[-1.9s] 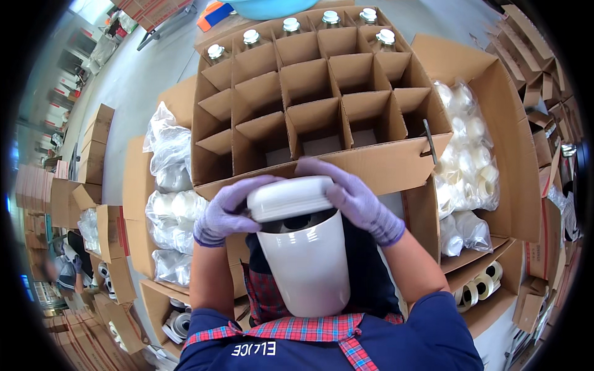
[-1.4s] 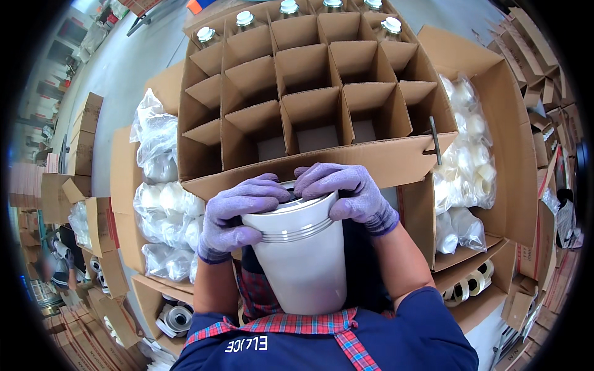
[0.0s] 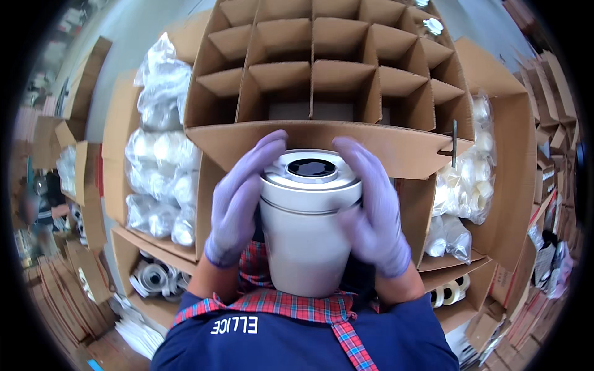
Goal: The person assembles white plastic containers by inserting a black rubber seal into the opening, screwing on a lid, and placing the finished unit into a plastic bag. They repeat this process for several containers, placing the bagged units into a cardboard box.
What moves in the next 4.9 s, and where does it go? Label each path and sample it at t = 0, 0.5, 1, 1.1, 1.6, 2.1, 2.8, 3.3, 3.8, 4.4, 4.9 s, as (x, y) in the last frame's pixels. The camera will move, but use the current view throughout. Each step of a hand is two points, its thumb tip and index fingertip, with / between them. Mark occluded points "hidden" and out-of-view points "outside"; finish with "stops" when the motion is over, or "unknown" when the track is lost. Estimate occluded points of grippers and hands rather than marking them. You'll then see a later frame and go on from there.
grey thermos jug body: (308, 249) (292, 258) (308, 254) (303, 256) (291, 252) (274, 246) (300, 251) (297, 253) (329, 274) (304, 286) (305, 289)
grey threaded lid with black center: (311, 176) (301, 190) (321, 185) (329, 186) (314, 199) (293, 196) (344, 195) (336, 216) (362, 268) (334, 286) (357, 296)
metal wrench tool: (454, 144) (454, 144) (454, 144) (454, 144) (454, 144) (454, 144) (454, 144) (454, 144) (449, 140) (370, 314) (371, 320)
left hand: (247, 167)/(273, 142) (268, 161)/(293, 143) (283, 178)/(298, 148) (296, 201)/(315, 173) (286, 205)/(310, 197) (278, 176)/(305, 184) (313, 210)/(334, 186) (298, 220)/(323, 207) (313, 231)/(325, 227) (335, 244)/(335, 244) (332, 246)/(328, 247)
right hand: (324, 257)/(323, 185) (310, 239)/(313, 170) (382, 179)/(365, 131) (375, 181)/(347, 151) (340, 248)/(333, 182) (333, 232)/(335, 158) (382, 166)/(335, 152) (360, 204)/(347, 179) (445, 122)/(455, 120) (377, 344)/(373, 346) (378, 356)/(371, 353)

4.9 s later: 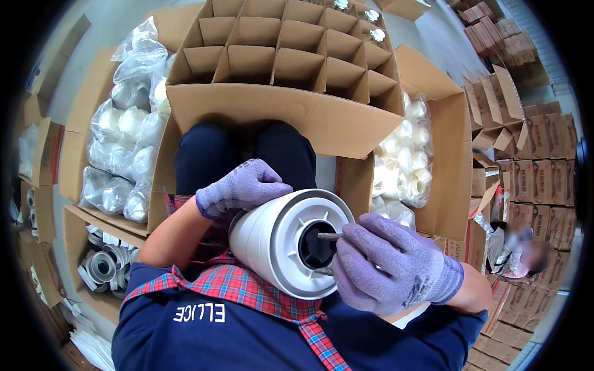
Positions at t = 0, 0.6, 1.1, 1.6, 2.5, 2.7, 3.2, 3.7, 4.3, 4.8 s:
grey thermos jug body: (262, 241) (271, 241) (269, 231) (272, 220) (256, 224) (252, 236) (261, 182) (274, 166) (250, 189) (250, 189)
grey threaded lid with black center: (314, 244) (323, 247) (329, 224) (319, 200) (260, 175) (253, 199) (258, 122) (193, 134) hidden hidden
metal wrench tool: (334, 237) (332, 249) (347, 205) (362, 167) (380, 113) stops
left hand: (285, 191)/(281, 197) (261, 222)/(255, 216) (271, 274)/(253, 255) (254, 253)/(243, 240) (249, 283)/(266, 276) (259, 292)/(268, 275) (275, 234)/(285, 218) (229, 170)/(210, 144) (161, 152)/(164, 134) (194, 128)/(206, 109)
right hand: (352, 270)/(345, 259) (333, 253)/(344, 238) (342, 194)/(350, 206) (444, 136)/(431, 140) (308, 199)/(298, 143) (312, 231)/(293, 164) (309, 124)/(282, 120) (380, 206)/(343, 149) (170, 273)/(153, 250) (187, 316)/(172, 301)

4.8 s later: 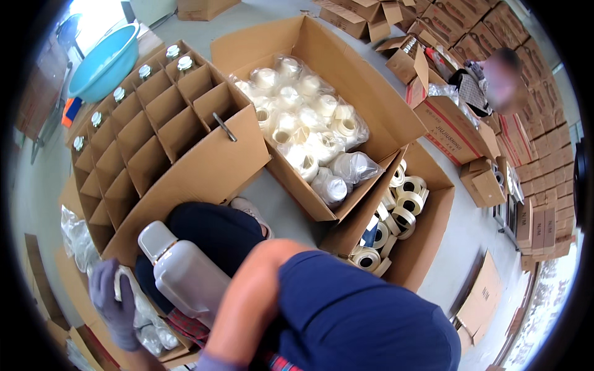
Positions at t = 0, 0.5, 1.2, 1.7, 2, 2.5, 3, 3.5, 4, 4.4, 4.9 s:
grey thermos jug body: (190, 278) (190, 278) (190, 278) (198, 291) (173, 299) (173, 299) (173, 299) (173, 299) (173, 299) (184, 295) (221, 310)
clear plastic bag: hidden hidden (315, 173) (67, 226) (49, 203) (78, 264) (72, 224) (103, 241) (160, 261) (145, 276) (196, 294)
left hand: (124, 276)/(119, 261) (148, 286)/(145, 275) (137, 297)/(135, 288) (185, 235)/(151, 190) (84, 194)/(80, 179) (139, 264)/(115, 250) (120, 212)/(82, 206) (138, 248)/(140, 238) (203, 318)/(189, 316) (191, 307)/(185, 304) (225, 342)/(220, 332)
right hand: outside (297, 163)/(289, 146) (300, 172)/(298, 155) (105, 146)/(110, 139) (90, 114)/(101, 54) (120, 179)/(111, 168) (125, 171)/(123, 163) (179, 193)/(174, 183) (249, 274)/(237, 260) (243, 299)/(231, 296) (197, 296)/(192, 294)

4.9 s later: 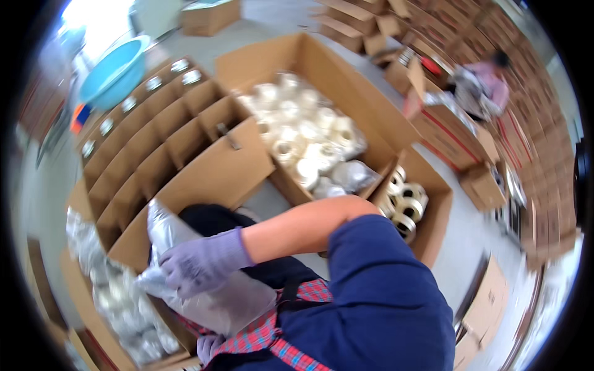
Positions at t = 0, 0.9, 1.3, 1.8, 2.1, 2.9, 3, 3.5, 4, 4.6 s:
grey thermos jug body: (223, 299) (382, 166) (370, 161) stops
clear plastic bag: (200, 278) (384, 164) (365, 161) stops
cream thermos jug body: hidden (311, 182) (311, 182) (315, 182) (331, 177) (182, 259) (178, 252) (164, 235) (180, 273) (283, 245)
silver glass vacuum liner: (192, 80) (192, 80) (192, 80) (192, 80) (192, 80) (192, 80) (204, 73) (173, 64) (148, 214) hidden
cream cup cap: hidden hidden hidden hidden hidden hidden hidden hidden (234, 307) (246, 293)
left hand: (225, 341)/(220, 331) (222, 235)/(227, 222) (304, 164)/(305, 144) (264, 230)/(267, 208) (211, 262)/(219, 243) (179, 256)/(170, 263) (182, 258)/(172, 258) (110, 209)/(122, 187) (132, 232)/(122, 212) (238, 310)/(223, 278)
right hand: (199, 287)/(195, 285) (357, 165)/(359, 164) (304, 161)/(312, 164) (308, 164)/(312, 163) (323, 151)/(326, 152) (188, 128)/(185, 118) (200, 83)/(201, 72) (172, 67)/(176, 44) (124, 211)/(119, 189) (309, 206)/(298, 205)

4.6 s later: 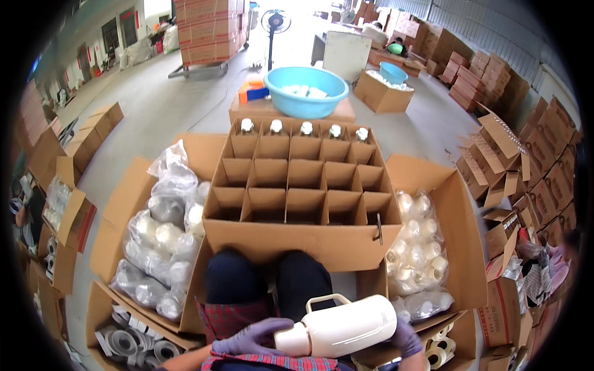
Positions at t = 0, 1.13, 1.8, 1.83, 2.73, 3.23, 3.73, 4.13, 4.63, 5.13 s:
cream thermos jug body: (348, 326) (358, 299) (369, 319) (368, 319) (339, 303) (306, 282) (260, 295) (240, 279) (274, 296) (284, 313)
cream cup cap: (291, 340) (294, 325) (282, 331) (283, 331) (261, 327) (266, 336) (288, 348) (266, 341) (323, 355) (273, 361)
cream threaded lid with black center: hidden hidden hidden hidden hidden hidden hidden outside (430, 340) (267, 264)
left hand: (281, 349)/(290, 321) (326, 340)/(306, 288) (303, 354)/(315, 303) (290, 350)/(303, 308) (276, 332)/(264, 295) (281, 356)/(286, 354) (250, 269)/(249, 264) (226, 243)/(232, 225) (293, 347)/(305, 303) (270, 301)/(251, 248)
right hand: (384, 310)/(374, 304) (347, 312)/(339, 304) (377, 310)/(371, 297) (380, 311)/(376, 298) (368, 279)/(368, 261) (313, 257)/(306, 242) (371, 330)/(376, 322) outside (435, 347)/(442, 334) (282, 282)/(285, 254)

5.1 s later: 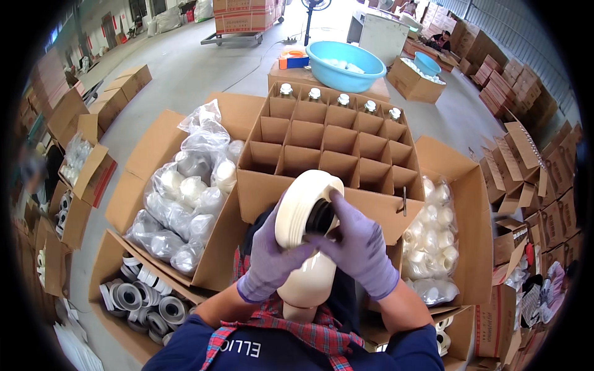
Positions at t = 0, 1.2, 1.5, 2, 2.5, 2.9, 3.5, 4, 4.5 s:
cream thermos jug body: (308, 276) (308, 276) (306, 263) (315, 226) (310, 235) (318, 226) (323, 226) (310, 235) (314, 232)
cream threaded lid with black center: (308, 210) (312, 205) (315, 205) (314, 202) (312, 209) (316, 204) (323, 204) (323, 214) (327, 210)
left hand: (308, 245)/(293, 193) (290, 211)/(310, 193) (294, 215)/(310, 200) (272, 192)/(283, 189) (282, 199)/(288, 198) (290, 194)/(303, 190) (292, 207)/(305, 196) (297, 215)/(312, 213) (298, 207)/(315, 211)
right hand: (319, 230)/(325, 203) (341, 209)/(323, 197) (344, 216)/(329, 202) (328, 223)/(331, 190) (330, 234)/(330, 201) (332, 216)/(334, 190) (351, 201)/(335, 191) (329, 232)/(327, 206) (331, 231)/(335, 218)

